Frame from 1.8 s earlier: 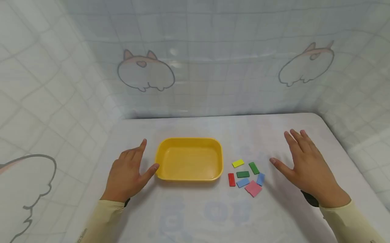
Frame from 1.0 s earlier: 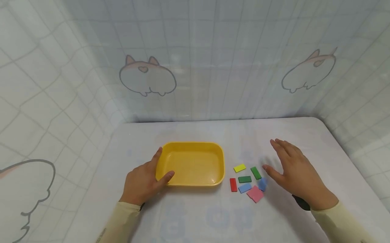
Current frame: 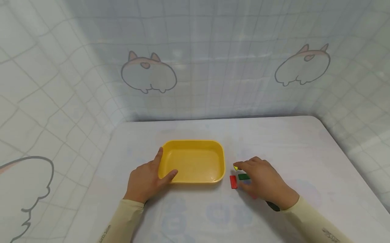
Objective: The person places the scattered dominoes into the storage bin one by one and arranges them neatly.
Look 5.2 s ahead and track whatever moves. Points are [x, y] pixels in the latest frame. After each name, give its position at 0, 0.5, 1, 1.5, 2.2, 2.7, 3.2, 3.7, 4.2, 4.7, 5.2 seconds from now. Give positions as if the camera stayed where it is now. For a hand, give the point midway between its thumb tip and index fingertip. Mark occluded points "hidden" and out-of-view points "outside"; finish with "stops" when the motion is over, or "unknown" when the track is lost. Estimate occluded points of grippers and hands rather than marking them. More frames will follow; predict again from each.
red domino: [233, 182] [233, 182] [234, 186] [236, 185] [240, 180] [239, 162] [209, 152] [179, 155] [172, 158] stops
right hand: [231, 177] [227, 187] [229, 189] [231, 189] [233, 181] [234, 164] [204, 156] [171, 158] [162, 160] stops

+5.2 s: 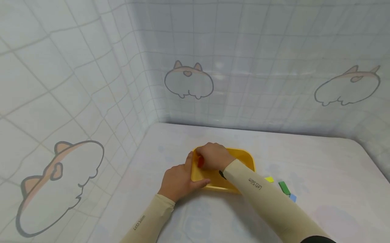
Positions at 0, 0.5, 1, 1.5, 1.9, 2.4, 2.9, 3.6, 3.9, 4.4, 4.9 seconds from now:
right hand: [193, 162] [196, 161] [214, 154] [244, 155] [269, 162] [282, 174] [283, 178] [282, 184] stops

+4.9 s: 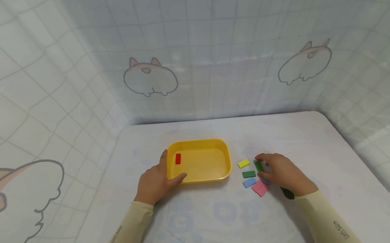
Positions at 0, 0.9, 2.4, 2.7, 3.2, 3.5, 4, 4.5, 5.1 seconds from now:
green domino: [259, 167] [259, 167] [260, 167] [259, 167] [259, 166] [257, 167] [248, 161] [229, 150] [194, 150]
right hand: [254, 169] [254, 169] [254, 167] [253, 167] [253, 167] [250, 168] [242, 163] [222, 153] [187, 152]

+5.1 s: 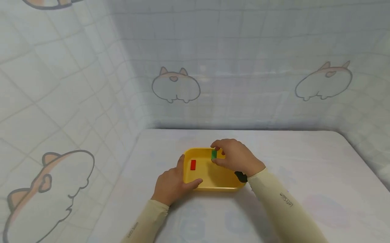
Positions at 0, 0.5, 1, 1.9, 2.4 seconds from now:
green domino: [214, 155] [199, 158] [198, 159] [196, 160] [195, 165]
right hand: [208, 156] [192, 159] [191, 161] [188, 162] [187, 166]

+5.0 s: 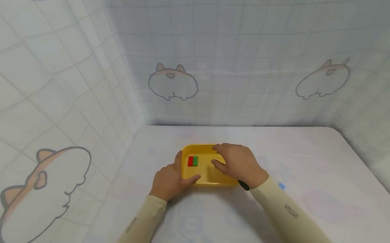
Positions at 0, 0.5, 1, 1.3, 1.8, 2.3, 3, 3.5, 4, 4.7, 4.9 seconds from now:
dark green domino: hidden hidden [262, 182] [262, 182] [262, 182] [262, 182] [263, 181] [262, 182] [263, 181] [260, 176] [260, 174]
right hand: [209, 158] [239, 165] [254, 173] [256, 174] [255, 177] [252, 180] [254, 179] [254, 179] [255, 178] [253, 175] [253, 174]

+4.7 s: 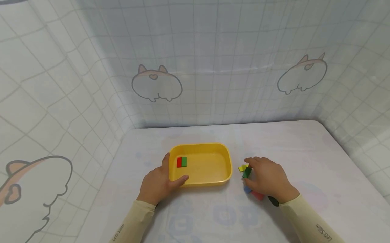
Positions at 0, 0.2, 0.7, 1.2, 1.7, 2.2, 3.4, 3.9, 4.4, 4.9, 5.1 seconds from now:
dark green domino: [247, 173] [247, 171] [246, 167] [223, 158] [195, 153] [185, 155] [188, 160] stops
right hand: [241, 173] [241, 171] [242, 166] [218, 158] [190, 153] [181, 156] [181, 161] stops

